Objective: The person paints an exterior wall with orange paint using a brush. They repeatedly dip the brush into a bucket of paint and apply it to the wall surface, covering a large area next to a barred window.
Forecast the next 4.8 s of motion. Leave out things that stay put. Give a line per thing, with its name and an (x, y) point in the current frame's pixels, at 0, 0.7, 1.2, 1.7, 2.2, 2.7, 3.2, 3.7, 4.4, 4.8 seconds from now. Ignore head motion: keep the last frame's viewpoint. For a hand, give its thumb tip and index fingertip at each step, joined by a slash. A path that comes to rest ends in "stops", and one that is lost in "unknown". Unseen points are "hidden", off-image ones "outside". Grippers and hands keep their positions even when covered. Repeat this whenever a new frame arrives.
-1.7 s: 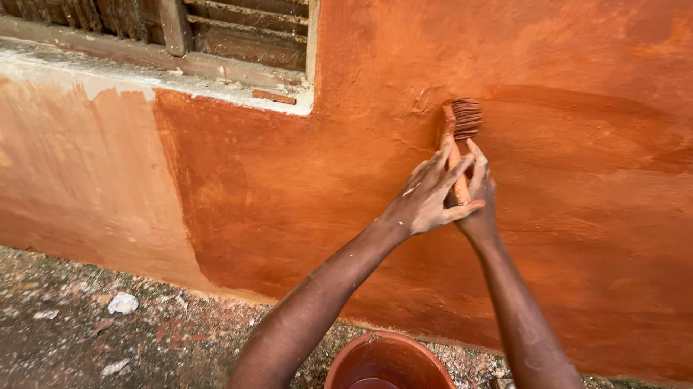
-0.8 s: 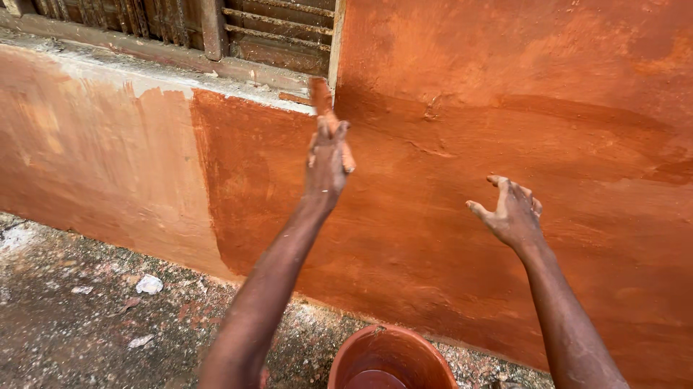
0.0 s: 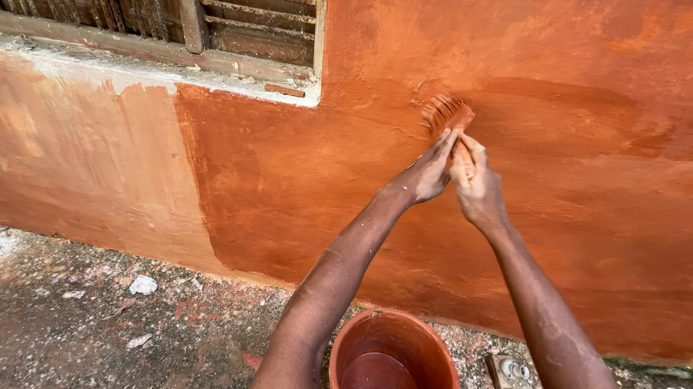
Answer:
wide orange-coated paintbrush: (457, 129) (501, 114) (439, 112) (514, 122) (388, 110) (383, 111) (378, 106) (346, 98) (311, 100) (414, 161)
left hand: (454, 170)/(455, 126) (353, 146)/(356, 107) (356, 136)/(367, 95) (330, 147)/(333, 114) (389, 148)/(370, 118) (384, 135)/(368, 130) (368, 127)/(358, 116) (359, 116)/(347, 97) (327, 122)/(316, 127) (403, 181)/(416, 154)
right hand: (454, 158)/(465, 135) (472, 155)/(475, 140) (440, 159)/(439, 139) (486, 156)/(487, 142) (379, 154)/(386, 115) (369, 198)/(387, 144) (391, 208)/(404, 163) (427, 207)/(445, 168) (439, 223)/(454, 192) (433, 224)/(446, 192)

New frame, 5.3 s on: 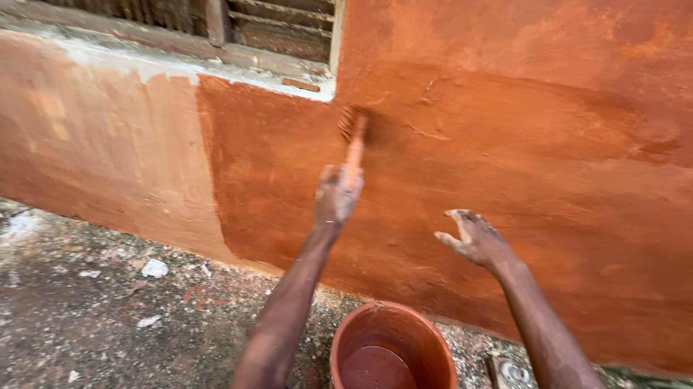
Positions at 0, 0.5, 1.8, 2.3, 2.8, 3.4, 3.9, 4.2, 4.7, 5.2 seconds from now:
wide orange-coated paintbrush: (355, 145) (460, 182) (554, 181) (502, 158) (649, 157) (617, 154) (525, 146) (469, 141) (551, 137) (464, 119)
left hand: (361, 176)/(354, 174) (457, 224)/(456, 201) (366, 171)/(355, 159) (397, 169)/(374, 153) (397, 160)/(380, 142) (412, 155)/(396, 134) (411, 144)/(391, 122) (422, 151)/(403, 127) (382, 140)/(363, 122) (397, 145)/(379, 124)
right hand: (439, 232)/(451, 212) (458, 198)/(463, 198) (519, 193)/(529, 194) (525, 185)/(520, 176) (627, 184)/(645, 178) (638, 182)/(635, 177) (514, 163)/(516, 159) (498, 170)/(496, 157) (538, 148)/(531, 159) (485, 147)/(483, 138)

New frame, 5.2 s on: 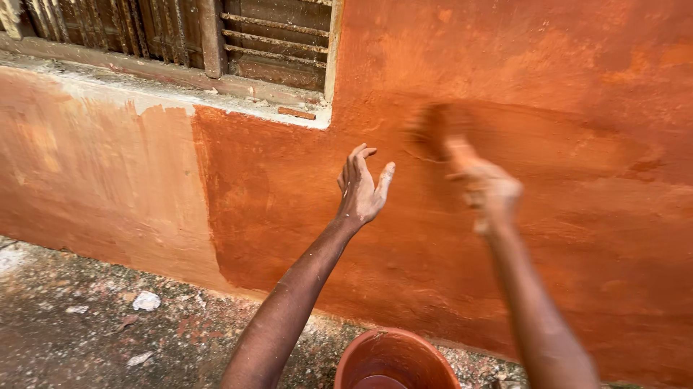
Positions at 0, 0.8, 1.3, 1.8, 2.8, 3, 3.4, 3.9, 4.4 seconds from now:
wide orange-coated paintbrush: (454, 144) (415, 148) (332, 124) (435, 169) (343, 158) (348, 159) (414, 167) (426, 163) (552, 160)
left hand: (389, 169)/(370, 148) (420, 184)/(414, 156) (350, 159)/(347, 136) (411, 185)/(425, 183) (348, 199)/(345, 178) (354, 199)/(356, 186) (415, 209)/(424, 180) (419, 200)/(426, 166) (383, 186)/(374, 153)
right hand: (475, 170)/(473, 162) (435, 165)/(414, 163) (471, 179)/(460, 178) (485, 192)/(474, 193) (471, 223)/(462, 223) (454, 224)/(450, 222) (401, 208)/(431, 171) (443, 198)/(444, 180) (531, 188)/(545, 180)

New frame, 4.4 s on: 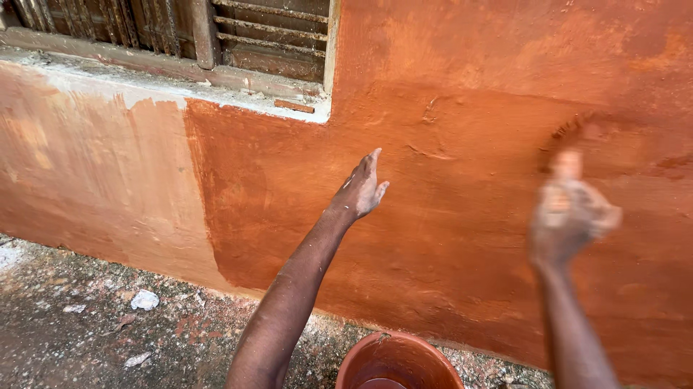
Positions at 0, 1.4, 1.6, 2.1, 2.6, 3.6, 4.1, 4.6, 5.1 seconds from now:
wide orange-coated paintbrush: (567, 156) (495, 103) (598, 65) (459, 162) (486, 149) (447, 211) (654, 201) (541, 200) (564, 169)
left hand: (385, 184)/(376, 148) (356, 171)/(356, 150) (358, 177)/(357, 155) (383, 175)/(382, 144) (394, 178)/(394, 147) (430, 198)/(437, 183) (406, 203)/(405, 183) (501, 187)/(495, 175) (484, 154)/(467, 153)
right hand: (544, 186)/(559, 178) (507, 142)/(510, 124) (567, 120)/(571, 114) (530, 174)/(499, 158) (493, 188)/(490, 184) (479, 253)/(471, 240) (625, 225)/(632, 218) (558, 242)/(560, 231) (561, 195)/(556, 187)

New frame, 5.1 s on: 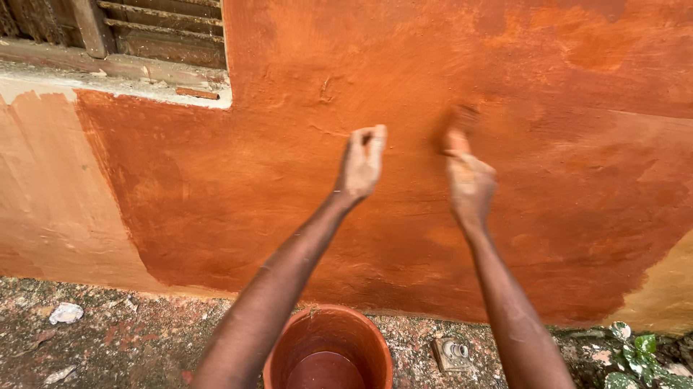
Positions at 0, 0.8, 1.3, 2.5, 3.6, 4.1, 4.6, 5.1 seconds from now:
wide orange-coated paintbrush: (458, 138) (445, 122) (404, 97) (376, 60) (289, 164) (343, 41) (288, 141) (306, 132)
left hand: (382, 128)/(374, 130) (307, 127)/(303, 128) (306, 148)/(292, 135) (266, 161)/(250, 138) (264, 142)/(255, 124) (252, 150)/(246, 133) (260, 153)/(253, 135) (267, 155)/(259, 138)
right hand: (457, 161)/(453, 155) (432, 153)/(433, 144) (409, 140)/(409, 133) (367, 108)/(374, 106) (327, 186)/(301, 186) (357, 94)/(344, 95) (328, 114)/(284, 123) (346, 150)/(335, 152)

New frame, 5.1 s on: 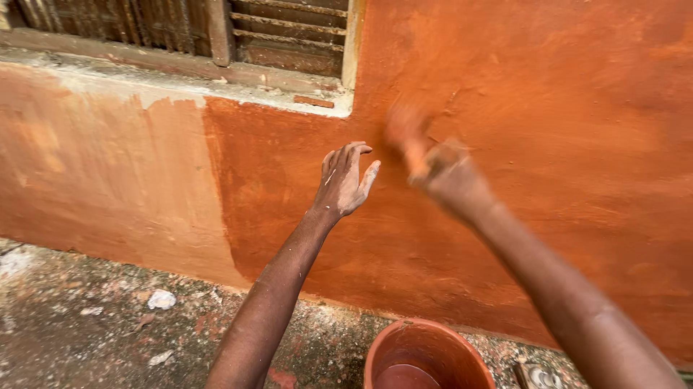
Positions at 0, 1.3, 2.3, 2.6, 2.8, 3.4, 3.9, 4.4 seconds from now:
wide orange-coated paintbrush: (412, 143) (554, 229) (450, 372) (436, 387) (433, 388) (485, 368) (531, 371) (546, 361)
left hand: (376, 165)/(366, 147) (393, 244)/(386, 231) (421, 324)/(421, 320) (418, 359)/(418, 356) (420, 360)/(416, 355) (439, 332)/(441, 323) (475, 318)/(477, 312) (477, 312)/(478, 306)
right hand: (454, 163)/(443, 165) (547, 262)/(550, 251) (473, 375)/(468, 366) outside/(446, 382) outside/(439, 379) (535, 357)/(530, 363) (583, 342)/(575, 361) (607, 322)/(602, 351)

